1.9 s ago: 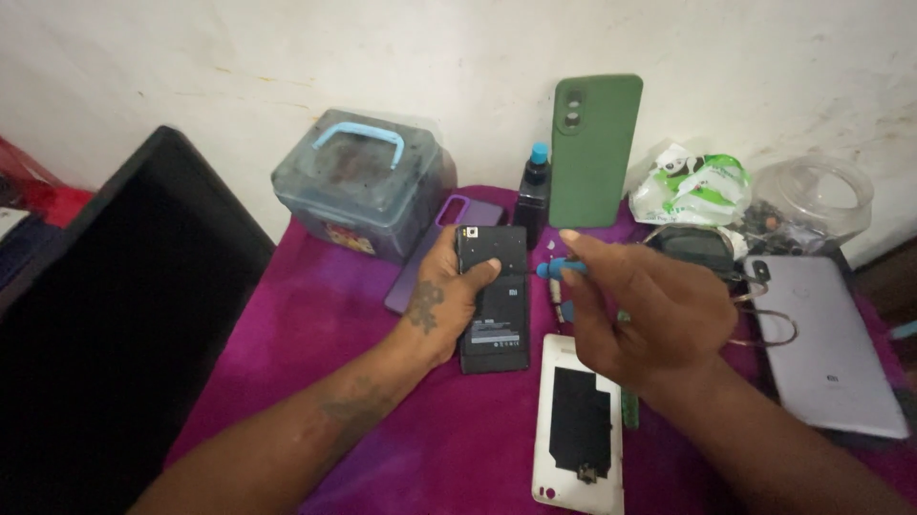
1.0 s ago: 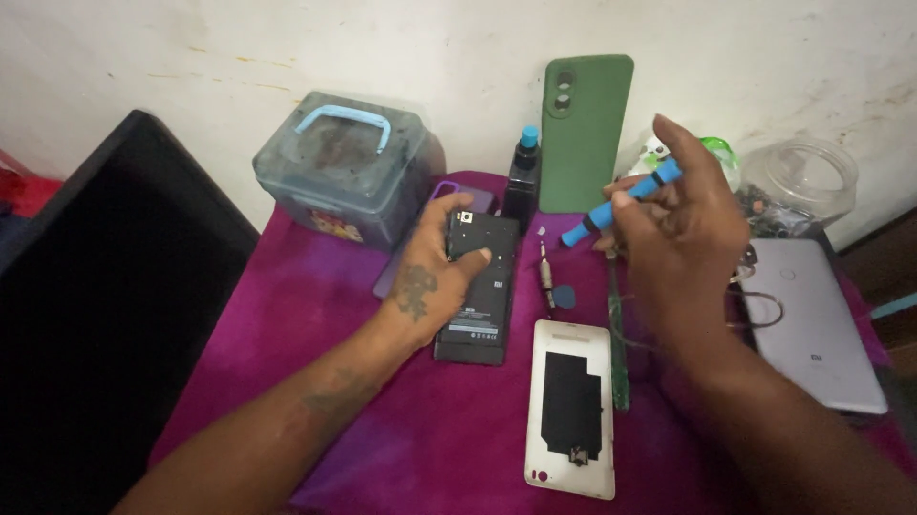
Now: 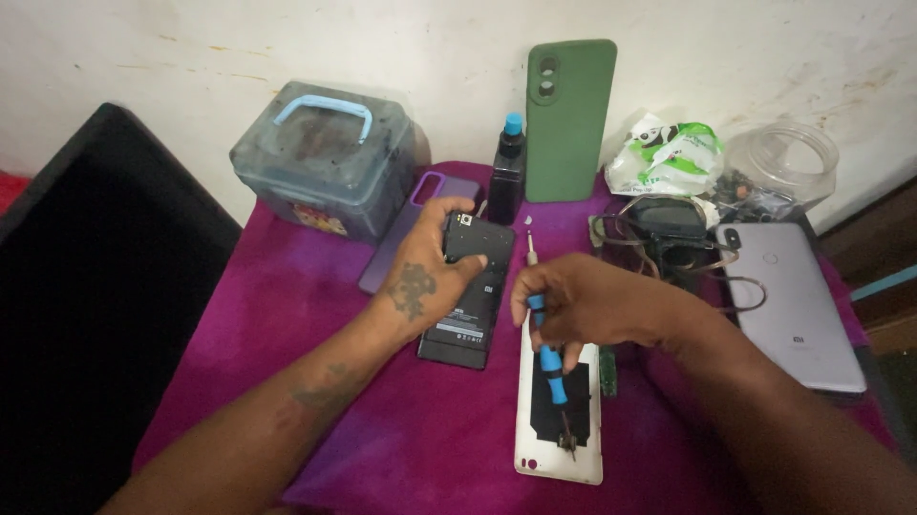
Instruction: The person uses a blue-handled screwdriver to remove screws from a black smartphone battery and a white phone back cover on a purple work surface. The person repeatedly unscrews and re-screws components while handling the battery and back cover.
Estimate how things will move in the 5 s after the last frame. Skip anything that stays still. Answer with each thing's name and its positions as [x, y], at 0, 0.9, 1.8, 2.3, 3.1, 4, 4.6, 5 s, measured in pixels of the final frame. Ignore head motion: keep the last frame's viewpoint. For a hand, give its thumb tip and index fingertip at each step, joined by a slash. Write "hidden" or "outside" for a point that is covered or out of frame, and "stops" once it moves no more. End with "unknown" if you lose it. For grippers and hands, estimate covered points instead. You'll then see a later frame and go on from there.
black smartphone with exposed battery: [467, 292] [463, 293] [502, 346] [513, 358] [518, 395] stops
blue-handled screwdriver: [550, 363] [567, 298] [568, 294] [565, 291] [589, 253] [586, 263] [573, 280] [574, 278]
small square metal phone component: [567, 442] [559, 377] [561, 379] [556, 368] [563, 335] [554, 336] [550, 354] [547, 365]
left hand: [481, 259]/[472, 209] [469, 244]/[464, 219] [491, 277]/[497, 262] [498, 288]/[506, 277] [577, 346]/[561, 316] [559, 337]/[566, 336] [549, 344]/[538, 353] [555, 342]/[550, 347]
right hand: [539, 341]/[507, 323] [557, 272]/[537, 244] [561, 268]/[540, 239] [560, 262]/[539, 235] [586, 221]/[573, 189] [579, 236]/[560, 206] [568, 257]/[540, 230] [571, 257]/[544, 228]

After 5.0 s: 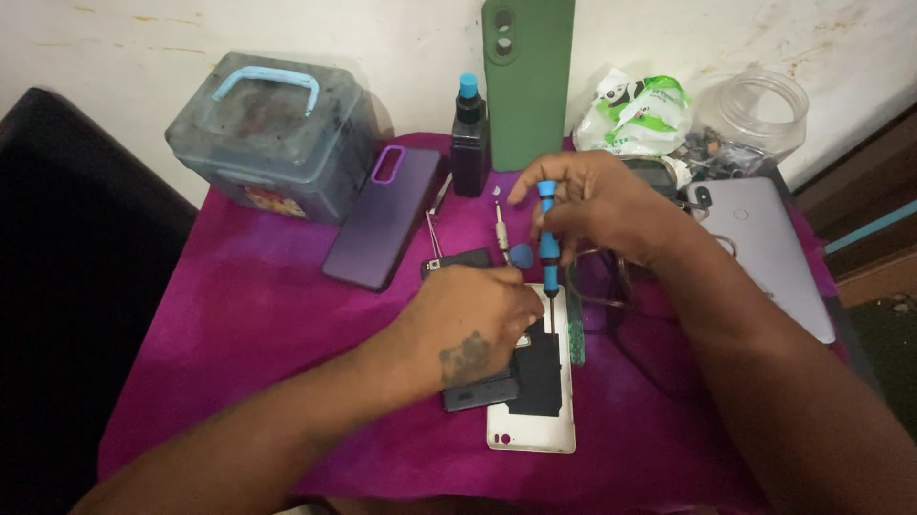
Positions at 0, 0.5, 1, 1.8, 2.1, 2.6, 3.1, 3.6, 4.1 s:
blue-handled screwdriver: [549, 250] [556, 242] [555, 241] [563, 234] [567, 228] [565, 231] [564, 229] [551, 242] [572, 221]
left hand: [530, 318]/[526, 323] [526, 294]/[544, 301] [521, 294]/[545, 301] [538, 324]/[539, 320] [539, 325]/[538, 320] [544, 331]/[533, 328] [535, 327]/[524, 321] [525, 316]/[517, 315] [536, 322]/[544, 312]
right hand: [544, 229]/[515, 201] [548, 213]/[525, 187] [550, 214]/[524, 186] [560, 205]/[533, 173] [561, 200]/[539, 170] [563, 204]/[539, 173] [561, 200]/[536, 170] [552, 220]/[531, 192] [570, 189]/[552, 157]

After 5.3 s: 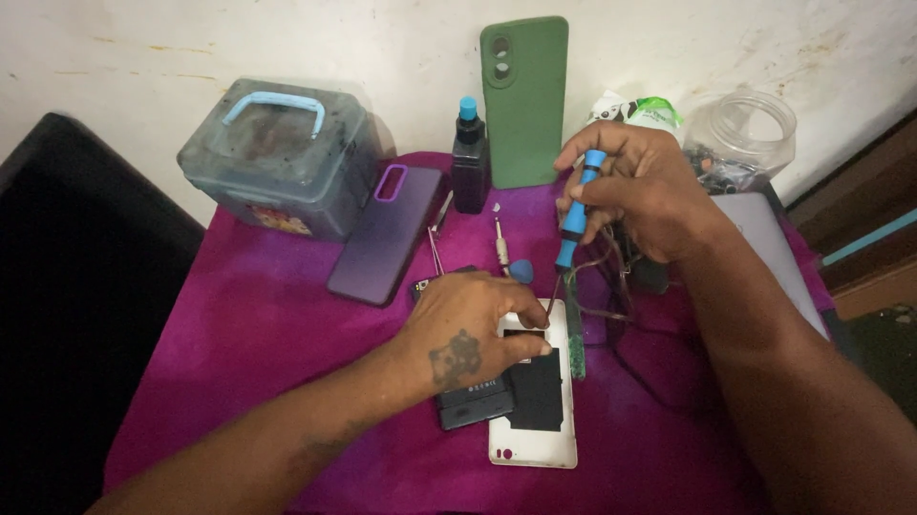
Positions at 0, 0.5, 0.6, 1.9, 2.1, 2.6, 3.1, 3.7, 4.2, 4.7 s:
blue-handled screwdriver: [573, 227] [573, 225] [574, 225] [585, 212] [573, 227] [573, 231] [571, 230] [580, 226] [568, 235] [573, 230]
left hand: [544, 338]/[543, 323] [541, 320]/[544, 313] [542, 323]/[545, 314] [529, 302]/[533, 299] [529, 300]/[529, 294] [524, 293]/[523, 295] [523, 293]/[518, 297] [521, 287]/[512, 295] stops
right hand: [572, 191]/[558, 161] [572, 188]/[560, 159] [573, 188]/[559, 159] [594, 165]/[607, 112] [583, 184]/[597, 123] [582, 187]/[592, 135] [581, 192]/[588, 139] [601, 189]/[614, 142] [582, 200]/[591, 156] [589, 195]/[599, 147]

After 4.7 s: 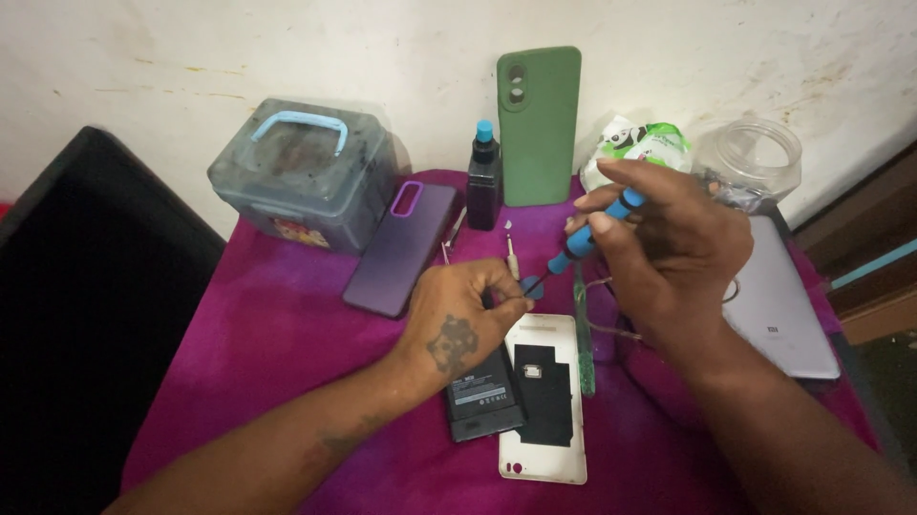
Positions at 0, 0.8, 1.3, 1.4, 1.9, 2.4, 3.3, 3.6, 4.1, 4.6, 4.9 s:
black smartphone with exposed battery: [480, 382] [480, 382] [480, 382] [480, 382] [480, 382] [480, 382] [476, 364] [476, 368] [477, 354] [480, 354] [474, 319]
blue-handled screwdriver: [579, 243] [583, 241] [580, 242] [580, 244] [570, 247] [581, 237] [587, 223] [584, 225] [590, 221] stops
left hand: [527, 300]/[515, 308] [528, 300]/[516, 308] [529, 299]/[518, 306] [528, 299]/[517, 306] [525, 297]/[513, 306] [528, 303]/[518, 293] [474, 342]/[481, 268] [465, 330]/[493, 261] [469, 307]/[483, 250] [467, 299]/[484, 237] [461, 262]/[463, 209]
right hand: [594, 211]/[605, 166] [598, 207]/[612, 162] [595, 205]/[605, 162] [595, 207]/[607, 165] [583, 219]/[594, 176] [601, 203]/[616, 160] [606, 180]/[617, 135] [598, 185]/[611, 138] [609, 183]/[621, 136] [615, 181]/[625, 133] [617, 179]/[628, 130]

